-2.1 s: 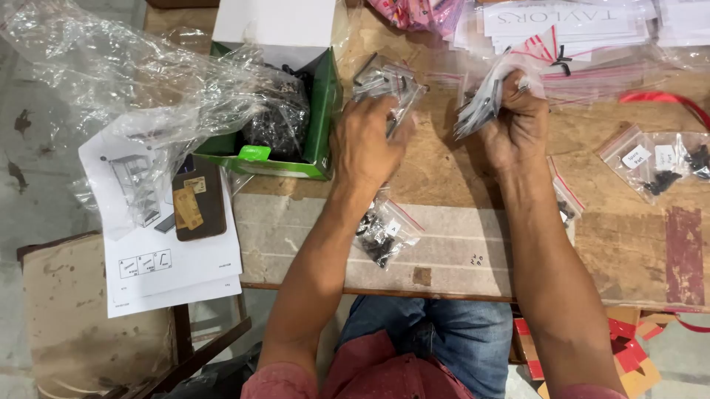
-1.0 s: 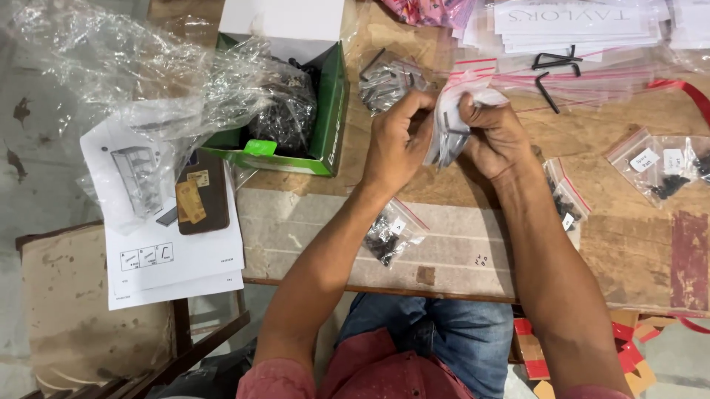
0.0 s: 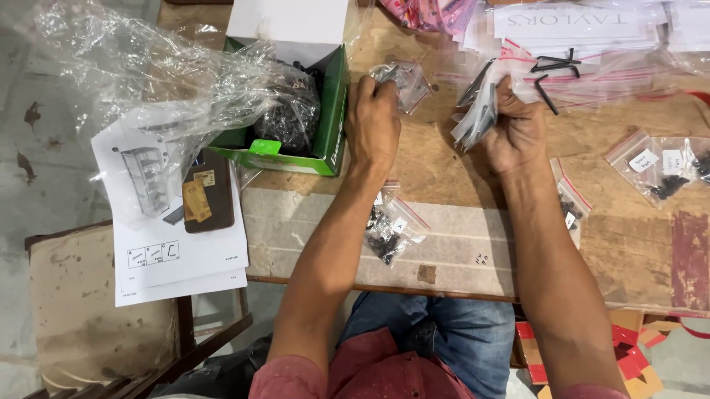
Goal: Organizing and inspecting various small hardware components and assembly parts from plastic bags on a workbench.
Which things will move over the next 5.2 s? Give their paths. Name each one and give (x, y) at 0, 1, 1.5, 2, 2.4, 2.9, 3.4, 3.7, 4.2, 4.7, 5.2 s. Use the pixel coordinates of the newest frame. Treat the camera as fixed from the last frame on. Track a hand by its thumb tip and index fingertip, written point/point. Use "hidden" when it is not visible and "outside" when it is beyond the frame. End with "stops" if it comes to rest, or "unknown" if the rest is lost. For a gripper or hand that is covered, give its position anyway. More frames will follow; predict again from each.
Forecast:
bunch of zip bags with hex keys: (484, 102) (488, 91) (480, 96) (449, 120) (464, 106) (470, 102) (465, 105) (451, 118) (442, 125) (441, 125) (469, 104)
small bagged hex key: hidden hidden (386, 82) (424, 95) hidden hidden hidden hidden hidden hidden hidden
small bagged hex key: hidden hidden hidden hidden (406, 87) (406, 87) (400, 73) (432, 83) hidden hidden hidden
left hand: (389, 100)/(390, 83) (398, 112)/(399, 86) (397, 103)/(392, 93) (409, 97)/(413, 85) (387, 91)/(393, 67) (385, 107)/(387, 97) (386, 86)/(387, 84) (430, 113)/(431, 107) (419, 120)/(422, 94) (429, 133)/(437, 81) (378, 100)/(375, 67)
right hand: (505, 79)/(497, 78) (508, 69)/(503, 72) (502, 70)/(499, 67) (448, 104)/(445, 78) (478, 82)/(483, 67) (489, 79)/(494, 71) (481, 89)/(490, 75) (461, 97)/(459, 85) (446, 103)/(442, 97) (444, 107)/(447, 91) (485, 78)/(487, 71)

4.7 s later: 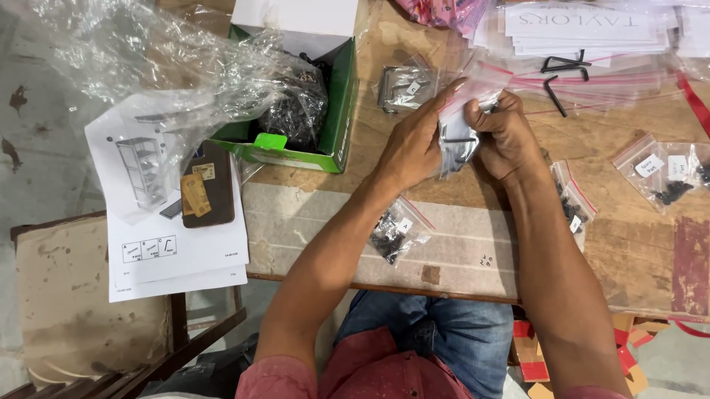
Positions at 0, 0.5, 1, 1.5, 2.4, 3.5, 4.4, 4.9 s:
bunch of zip bags with hex keys: (459, 124) (490, 104) (494, 105) (490, 106) (485, 105) (414, 73) (437, 79) (405, 73)
small bagged hex key: (408, 86) (408, 86) (398, 57) (399, 53) (387, 56) hidden hidden hidden
left hand: (445, 132)/(459, 79) (393, 95)/(393, 61) (399, 81)/(395, 82) (396, 86)/(401, 68) (392, 70)/(385, 67) (405, 91)/(410, 59) (450, 112)/(440, 74) (457, 126)/(456, 97)
right hand: (463, 106)/(467, 90) (507, 78)/(509, 71) (516, 75)/(518, 74) (512, 77)/(517, 85) (505, 82)/(510, 79) (422, 68)/(413, 70) (492, 42)/(488, 21) (467, 6)/outside

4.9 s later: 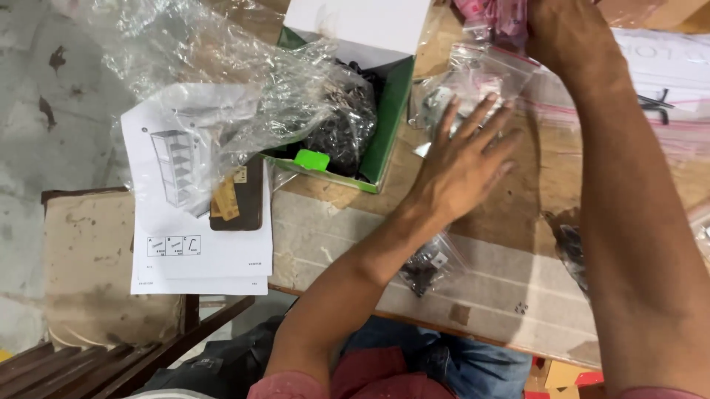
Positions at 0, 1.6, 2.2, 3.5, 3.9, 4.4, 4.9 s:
clear zip bag with red seal: hidden hidden (524, 137) (546, 159) (536, 167) (542, 166) (560, 170)
left hand: (512, 164)/(517, 134) (527, 207)/(536, 199) (530, 158)/(515, 105) (541, 172)/(545, 162) (547, 176)/(533, 170) (547, 173)/(533, 168) (547, 185)/(531, 181)

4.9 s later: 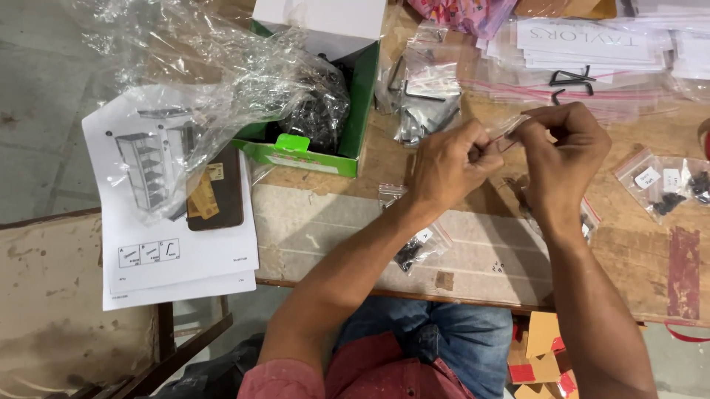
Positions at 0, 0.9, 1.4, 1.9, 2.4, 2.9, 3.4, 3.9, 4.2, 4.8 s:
clear zip bag with red seal: (505, 133) (486, 157) (480, 151) (481, 149) (482, 149) (478, 148) (483, 150) (485, 136) (485, 140) (473, 149)
black hex key: (556, 96) (556, 96) (556, 96) (529, 129) (505, 151) (505, 150) (505, 150) (500, 151) (494, 158) hidden
left hand: (496, 148)/(482, 147) (486, 173)/(494, 130) (500, 158)/(484, 130) (497, 167)/(481, 126) (511, 167)/(486, 130) (502, 168)/(482, 123) (483, 124)/(489, 125) (476, 120)/(481, 120) (483, 126)/(481, 125) (482, 138)/(478, 137)
right hand: (528, 121)/(529, 128) (508, 146)/(507, 158) (573, 115)/(581, 107) (561, 142)/(558, 133) (546, 164)/(528, 139) (503, 158)/(496, 130) (527, 130)/(535, 105) (520, 142)/(521, 128) (512, 143)/(516, 135) (498, 147)/(501, 138)

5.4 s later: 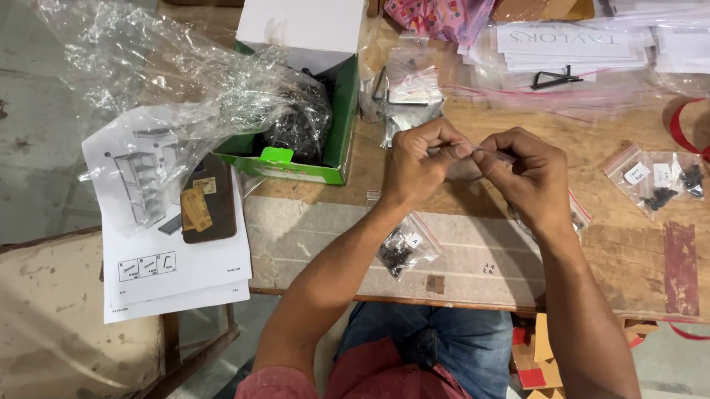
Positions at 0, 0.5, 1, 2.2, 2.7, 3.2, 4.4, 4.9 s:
clear zip bag with red seal: (464, 162) (467, 154) (467, 153) (399, 90) stops
black hex key: hidden hidden (469, 178) (403, 107) stops
clear zip bag with red seal: hidden hidden hidden hidden hidden hidden (469, 142) (479, 127)
left hand: (470, 146)/(467, 148) (459, 138)/(460, 145) (466, 133)/(466, 137) (513, 212)/(508, 204) (508, 204)/(514, 198) (512, 211)/(510, 202) (470, 133)/(448, 91) (481, 136)/(474, 129)

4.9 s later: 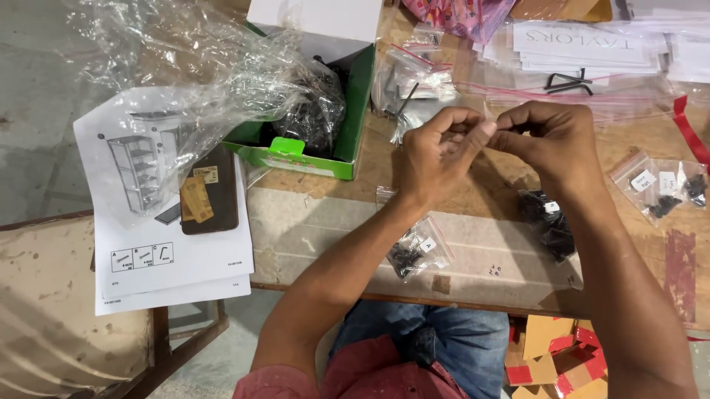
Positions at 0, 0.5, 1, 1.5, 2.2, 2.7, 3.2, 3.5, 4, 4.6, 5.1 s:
clear zip bag with red seal: (487, 122) (480, 117) (476, 122) (482, 150) (477, 134) (473, 135) (472, 133) (474, 128) (471, 126) (477, 131) (483, 131)
black hex key: (567, 85) (567, 85) (567, 85) (567, 85) (529, 103) (503, 115) hidden hidden hidden hidden hidden
left hand: (489, 131)/(481, 123) (479, 125)/(477, 119) (468, 128)/(462, 116) (482, 158)/(490, 115) (493, 149)/(474, 81) (487, 155)/(463, 81) (495, 154)/(459, 77) (509, 164)/(469, 73) (469, 114)/(468, 104) (473, 117)/(472, 113) (474, 122)/(469, 120)
right hand: (490, 134)/(494, 127) (491, 130)/(490, 122) (504, 109)/(512, 118) (499, 131)/(502, 134) (593, 75)/(595, 74) (541, 100)/(533, 103) (504, 126)/(490, 107) (492, 133)/(489, 125) (501, 123)/(500, 115) (501, 123)/(500, 124) (492, 134)/(493, 129)

